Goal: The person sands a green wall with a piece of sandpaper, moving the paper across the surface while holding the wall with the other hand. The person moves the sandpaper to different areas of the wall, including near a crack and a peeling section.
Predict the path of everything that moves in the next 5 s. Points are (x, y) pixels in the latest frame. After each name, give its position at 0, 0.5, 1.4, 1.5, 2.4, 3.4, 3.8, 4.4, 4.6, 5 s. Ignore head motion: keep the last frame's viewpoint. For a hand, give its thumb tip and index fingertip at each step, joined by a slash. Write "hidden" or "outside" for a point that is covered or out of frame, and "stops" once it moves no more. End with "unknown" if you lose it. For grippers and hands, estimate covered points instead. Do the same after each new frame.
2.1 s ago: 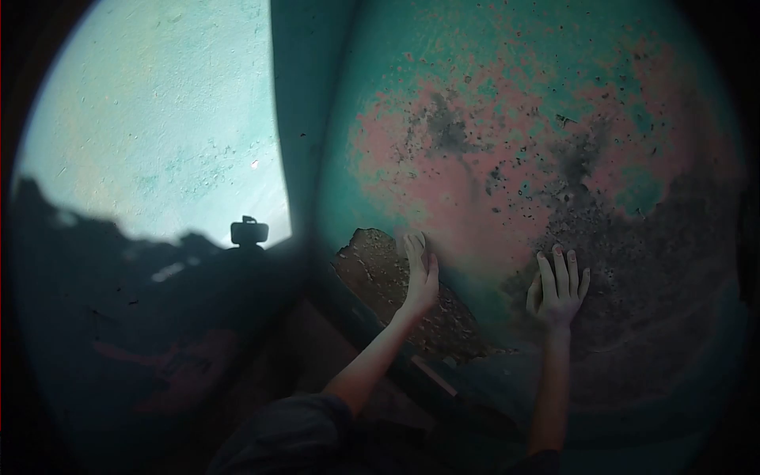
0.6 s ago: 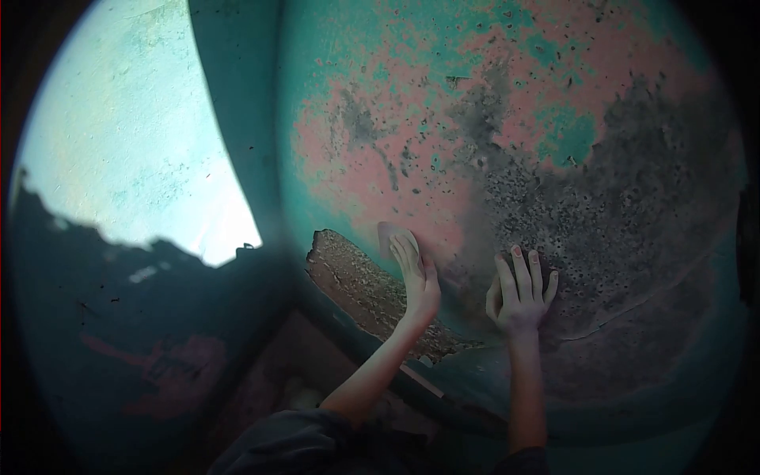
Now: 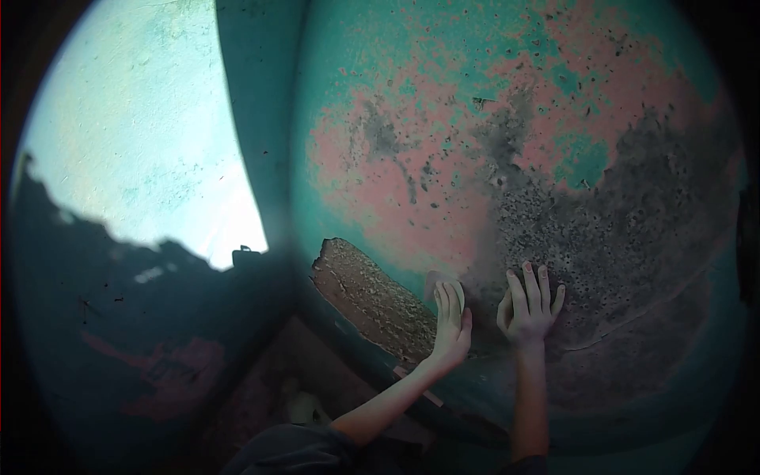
piece of sandpaper: (443, 291) (402, 252) (322, 178) (330, 193) (389, 219) (498, 278) (539, 298) (537, 319) (549, 313) (570, 304)
left hand: (468, 311)/(447, 282) (428, 271)/(405, 243) (346, 193)/(331, 179) (350, 201)/(332, 182) (415, 244)/(399, 211) (479, 298)/(500, 274) (495, 310)/(532, 290) (472, 280)/(494, 244) (467, 272)/(487, 236) (470, 266)/(483, 222)
right hand: (513, 293)/(512, 272) (493, 283)/(491, 260) (442, 240)/(438, 217) (441, 238)/(438, 216) (428, 245)/(432, 220) (504, 314)/(529, 290) (505, 326)/(543, 292) (500, 314)/(546, 297) unknown

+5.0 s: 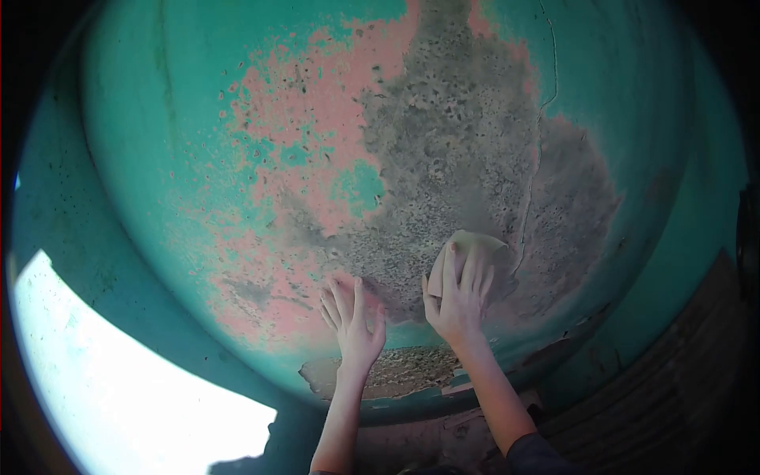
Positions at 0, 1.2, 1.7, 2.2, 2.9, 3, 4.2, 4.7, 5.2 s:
piece of sandpaper: (465, 260) (491, 263) (477, 273) (467, 295) (497, 245) (469, 291) (490, 299) (504, 299) (481, 306)
left hand: (380, 310)/(356, 279) (394, 311)/(362, 284) (395, 312)/(363, 284) (395, 313)/(364, 283) (410, 333)/(384, 300) (411, 341)/(388, 309) (412, 322)/(373, 292) stops
right hand: (428, 285)/(452, 247) (453, 285)/(481, 251) (441, 292)/(470, 264) (435, 313)/(461, 283) (457, 278)/(485, 238) (441, 311)/(464, 277) (451, 310)/(477, 292) (470, 307)/(494, 294) (451, 324)/(473, 301)

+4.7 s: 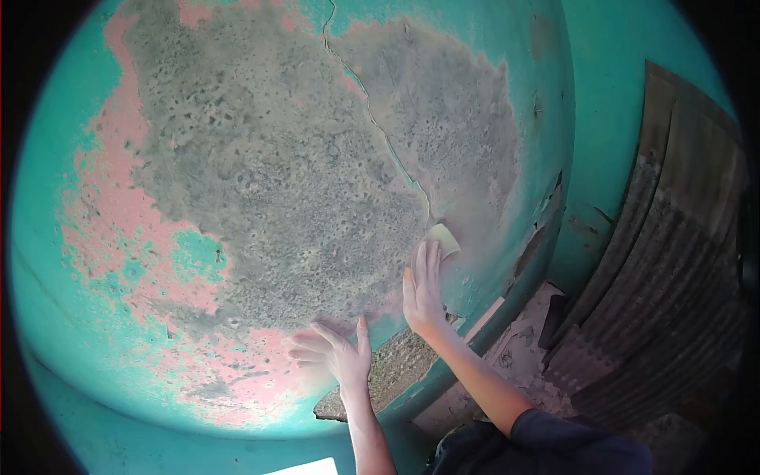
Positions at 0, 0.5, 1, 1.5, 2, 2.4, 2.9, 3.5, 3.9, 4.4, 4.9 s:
piece of sandpaper: (437, 247) (420, 267) (424, 246) (413, 187) (393, 119) (363, 109) (292, 91) (140, 128) (131, 142) (180, 119) (354, 207)
left hand: (362, 325)/(307, 324) (364, 320)/(307, 325) (402, 291)/(338, 290) (403, 263)/(355, 243) (358, 244)/(311, 220) (328, 264)/(281, 252) (280, 274)/(230, 254) (233, 292)/(183, 288) stops
right hand: (406, 277)/(424, 248) (402, 303)/(408, 268) (422, 280)/(410, 243) (415, 229)/(394, 184) (387, 172)/(367, 116) (364, 166)/(339, 105) (297, 159)/(265, 93) (174, 184)/(130, 165) (175, 177)/(126, 161) (219, 164)/(169, 135) (368, 250)/(325, 238)

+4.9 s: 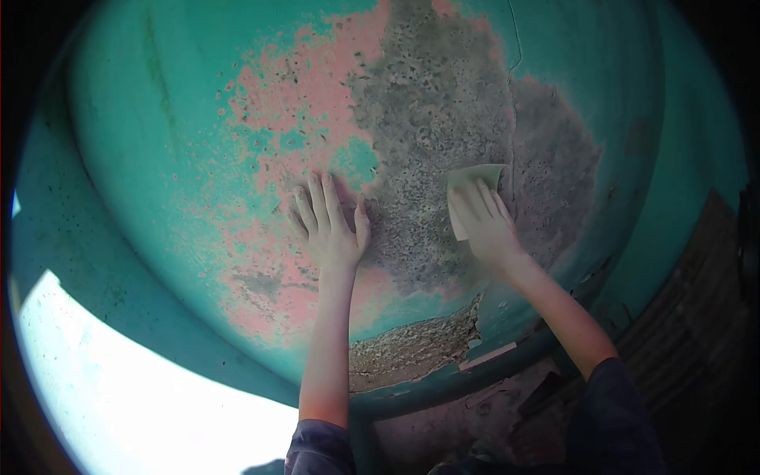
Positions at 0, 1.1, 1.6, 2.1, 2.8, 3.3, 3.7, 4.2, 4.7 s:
piece of sandpaper: (473, 195) (474, 224) (482, 216) (486, 234) (499, 245) (503, 239) (483, 252) (491, 255) (506, 247)
left hand: (359, 202)/(324, 176) (400, 239)/(359, 207) (440, 268)/(391, 245) (437, 275)/(395, 254) (430, 283)/(402, 262) (429, 282)/(404, 261) (427, 282)/(402, 262) (422, 282)/(398, 258) (466, 273)/(437, 243)
right hand: (465, 230)/(442, 205) (483, 238)/(467, 211) (489, 230)/(478, 200) (493, 245)/(495, 213) (486, 262)/(503, 237) (479, 260)/(488, 232) (473, 279)/(467, 248) (495, 275)/(495, 242) (505, 271)/(497, 242)

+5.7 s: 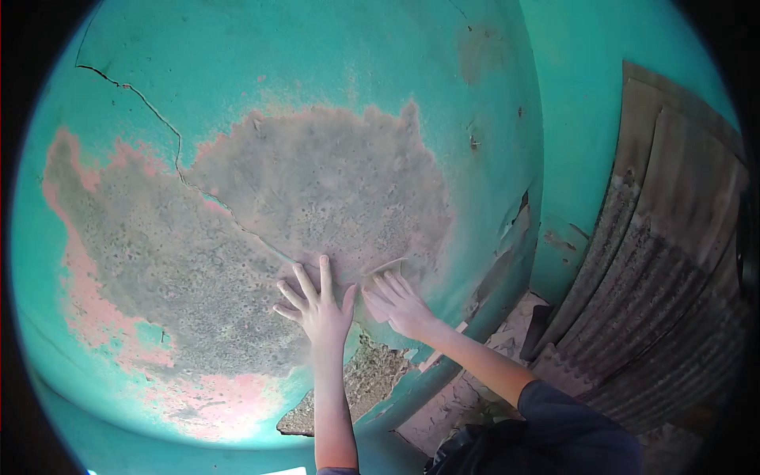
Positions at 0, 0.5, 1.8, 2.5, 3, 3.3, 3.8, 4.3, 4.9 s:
piece of sandpaper: (384, 281) (419, 231) (412, 265) (406, 288) (404, 299) (439, 254) (448, 243) (467, 215) (459, 220)
right hand: (395, 300)/(382, 270) (395, 268)/(403, 231) (394, 293)/(398, 262) (388, 313)/(396, 287) (386, 315)/(398, 292) (419, 268)/(435, 247) (425, 259)/(441, 236) (447, 233)/(459, 213) (439, 244)/(448, 216)

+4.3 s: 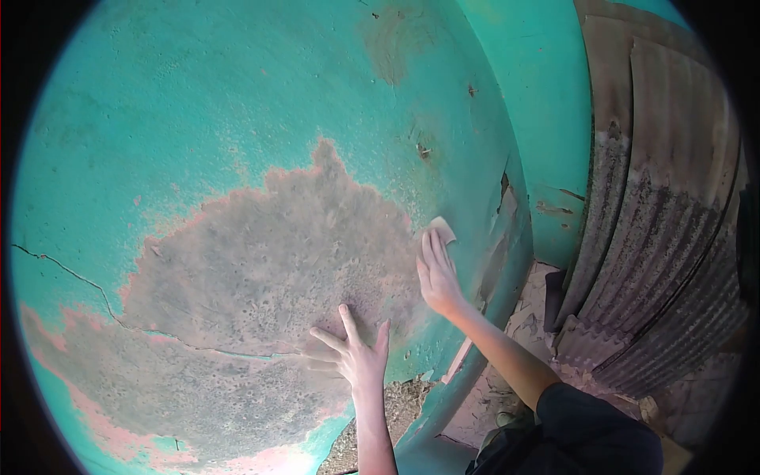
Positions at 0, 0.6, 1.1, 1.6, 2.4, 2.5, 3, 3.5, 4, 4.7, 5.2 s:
piece of sandpaper: (438, 235) (431, 245) (435, 224) (428, 210) (423, 294) (419, 307) (401, 350) (393, 359) (405, 348) stops
right hand: (421, 263)/(429, 235) (415, 278)/(417, 244) (418, 253)/(422, 222) (411, 236)/(415, 204) (407, 313)/(417, 288) (403, 328)/(411, 303) (390, 370)/(398, 345) (380, 382)/(385, 357) (386, 364)/(398, 341) (385, 367)/(400, 343) (388, 377)/(398, 354)

